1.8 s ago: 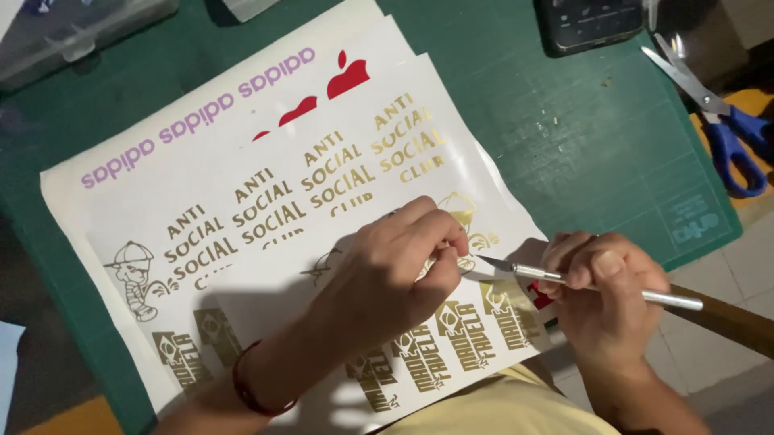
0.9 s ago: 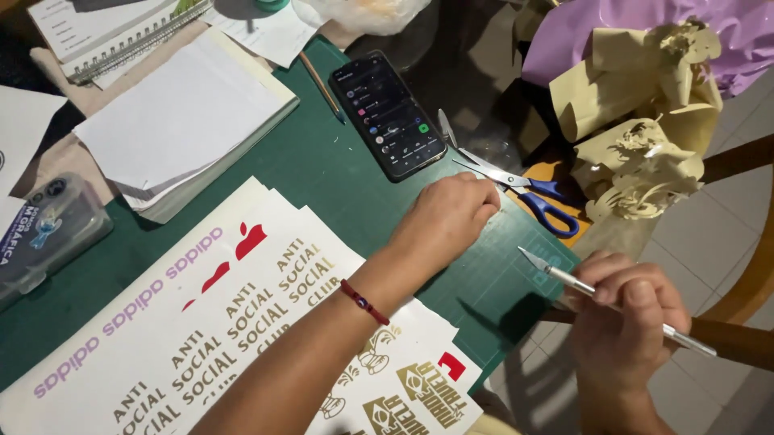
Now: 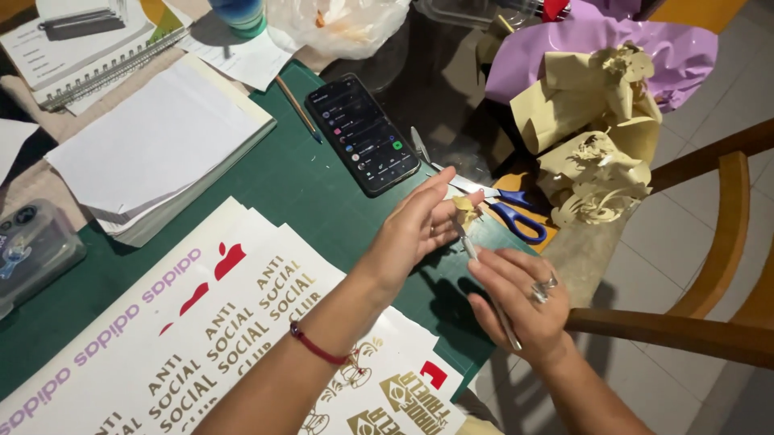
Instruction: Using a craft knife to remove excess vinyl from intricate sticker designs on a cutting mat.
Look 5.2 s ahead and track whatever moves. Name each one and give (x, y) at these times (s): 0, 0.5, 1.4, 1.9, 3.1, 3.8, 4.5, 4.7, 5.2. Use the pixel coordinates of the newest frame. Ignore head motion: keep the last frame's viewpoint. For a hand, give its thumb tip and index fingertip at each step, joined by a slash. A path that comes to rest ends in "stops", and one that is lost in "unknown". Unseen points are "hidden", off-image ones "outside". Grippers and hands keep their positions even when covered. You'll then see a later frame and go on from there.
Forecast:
silver craft knife: (486, 284) (504, 271) (497, 243) (513, 233) (504, 235) (501, 245) (500, 245) (499, 241) (509, 234)
clump of gold vinyl scraps: (463, 207) (459, 223) hidden hidden (467, 255) (465, 257) stops
left hand: (441, 189)/(455, 168) (421, 209)/(435, 192) (423, 214)/(449, 183) (430, 219)/(455, 184) (445, 262)/(459, 242) (432, 262)/(453, 242) (434, 276)/(450, 262) (438, 326)/(445, 307) (401, 277)/(413, 278)
right hand: (473, 292)/(475, 264) (499, 276)/(488, 251) (491, 241)/(465, 226) (493, 241)/(493, 218) (479, 249)/(480, 233) (481, 250)/(479, 252) (477, 257)/(481, 252) (484, 258)/(480, 252) (481, 255)/(496, 251)

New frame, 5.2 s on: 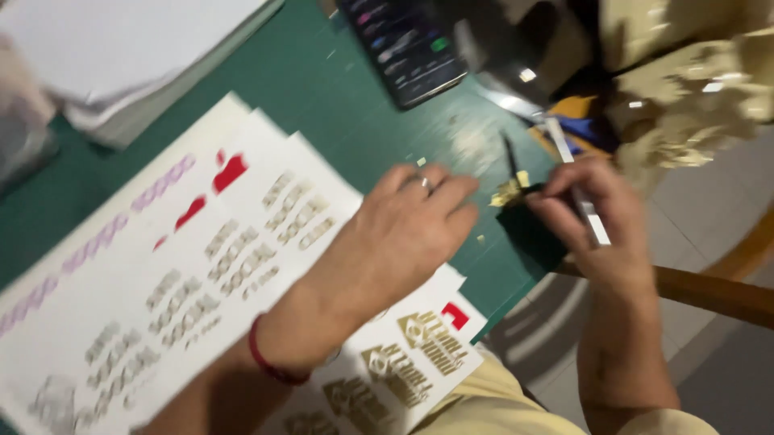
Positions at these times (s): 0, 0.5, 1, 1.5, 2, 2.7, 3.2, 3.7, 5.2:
silver craft knife: (573, 175) (525, 267) (457, 323) (459, 315) (450, 314) (443, 313) (459, 309) (452, 309) (446, 306)
left hand: (444, 215)/(458, 218) (348, 346)/(333, 269) (362, 354)/(339, 288) (357, 354)/(335, 286) (359, 352)/(343, 299) (352, 364)/(351, 304) (317, 292)/(330, 307) (322, 308)/(336, 317) (320, 300)/(328, 315)
right hand: (533, 198)/(554, 195) (543, 277)/(510, 255) (447, 313)/(444, 312) (435, 293)/(443, 307) (422, 294)/(434, 309) (416, 303)/(427, 315) (434, 291)/(443, 306) (424, 289)/(433, 309) (419, 291)/(425, 307)

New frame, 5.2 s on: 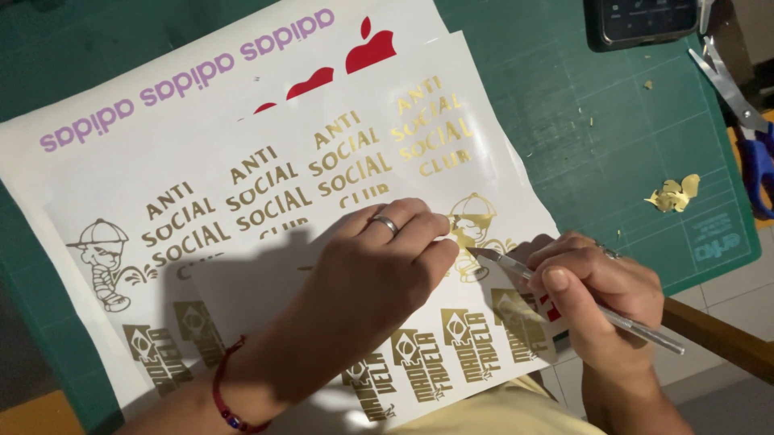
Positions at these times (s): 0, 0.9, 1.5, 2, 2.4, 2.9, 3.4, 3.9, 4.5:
left hand: (423, 241)/(431, 260) (427, 237)/(429, 262) (446, 226)/(434, 244) (432, 234)/(439, 253) (439, 228)/(438, 254) (462, 220)/(445, 245) (439, 212)/(434, 243) (438, 224)/(446, 247) (449, 215)/(447, 237)
right hand: (551, 271)/(538, 289) (543, 277)/(528, 285) (550, 267)/(536, 284) (540, 268)/(527, 283) (532, 271)/(520, 280) (555, 272)/(540, 281) (557, 257)/(545, 279) (545, 263)/(531, 279) (564, 266)/(547, 283)

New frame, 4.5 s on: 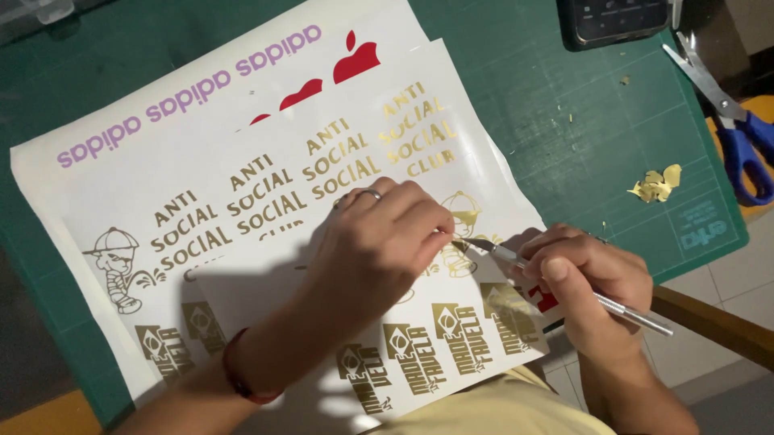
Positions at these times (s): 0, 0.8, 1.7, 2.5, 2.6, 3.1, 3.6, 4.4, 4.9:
left hand: (435, 214)/(434, 235) (383, 219)/(401, 251) (417, 219)/(419, 262) (427, 195)/(427, 248) (443, 191)/(427, 247) (443, 209)/(430, 243) (443, 213)/(428, 242) (441, 206)/(430, 238) (436, 205)/(425, 239)
right hand: (549, 259)/(536, 277) (548, 259)/(540, 285) (549, 258)/(540, 283) (533, 254)/(529, 280) (536, 253)/(527, 274) (560, 254)/(545, 272) (544, 251)/(537, 274) (553, 252)/(539, 272) (540, 249)/(534, 272)

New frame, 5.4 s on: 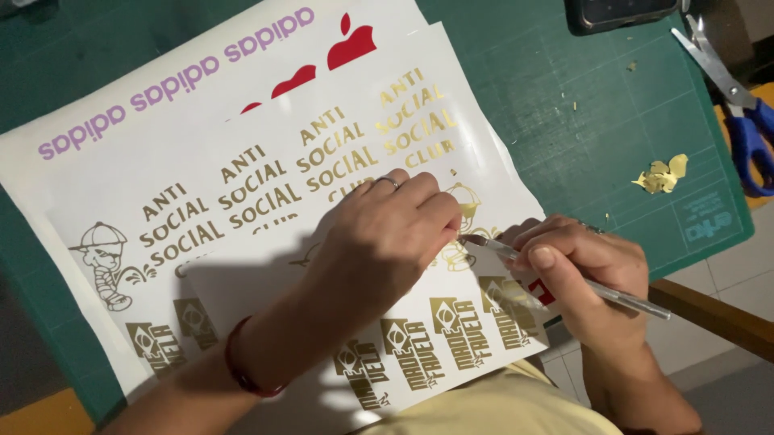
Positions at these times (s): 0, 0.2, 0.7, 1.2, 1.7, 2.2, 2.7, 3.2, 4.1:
silver craft knife: (566, 275) (569, 273) (544, 250) (541, 248) (551, 276) (735, 264) outside outside outside
left hand: (445, 197)/(434, 235) (447, 197)/(431, 238) (443, 196)/(439, 201) (441, 194)/(434, 199) (442, 200)/(439, 202) (594, 147)/(601, 153) (677, 177)/(661, 186) (703, 185)/(648, 179) (684, 174)/(725, 174)
right hand: (536, 248)/(521, 267) (545, 251)/(532, 267) (533, 252)/(516, 227) (533, 238)/(525, 212) (535, 272)/(531, 260) (771, 254)/(708, 246) outside/(768, 237) outside (757, 199)/(762, 191)

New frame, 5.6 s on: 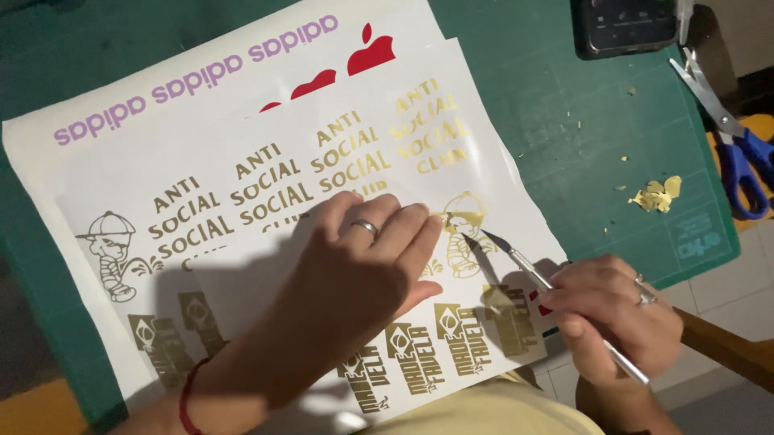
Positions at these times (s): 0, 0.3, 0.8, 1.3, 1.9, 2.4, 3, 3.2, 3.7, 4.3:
silver craft knife: (565, 307) (562, 303) (564, 302) (562, 303) (563, 298) (555, 294) (554, 292) (552, 290) (552, 291) (564, 288)
left hand: (427, 290)/(427, 221) (438, 282)/(428, 224) (439, 279)/(459, 220) (442, 292)/(463, 225) (444, 285)/(450, 221) (439, 245)/(444, 222) (443, 271)/(450, 214) (442, 267)/(448, 216) (438, 286)/(462, 214) (491, 224)/(467, 227)
right hand: (567, 315)/(553, 303) (566, 308)/(548, 300) (567, 304)/(552, 299) (567, 299)/(548, 300) (564, 289)/(547, 292) (553, 290)/(541, 289) (550, 287)/(537, 288) (546, 289)/(534, 288) (545, 290)/(532, 288) (566, 292)/(549, 286)

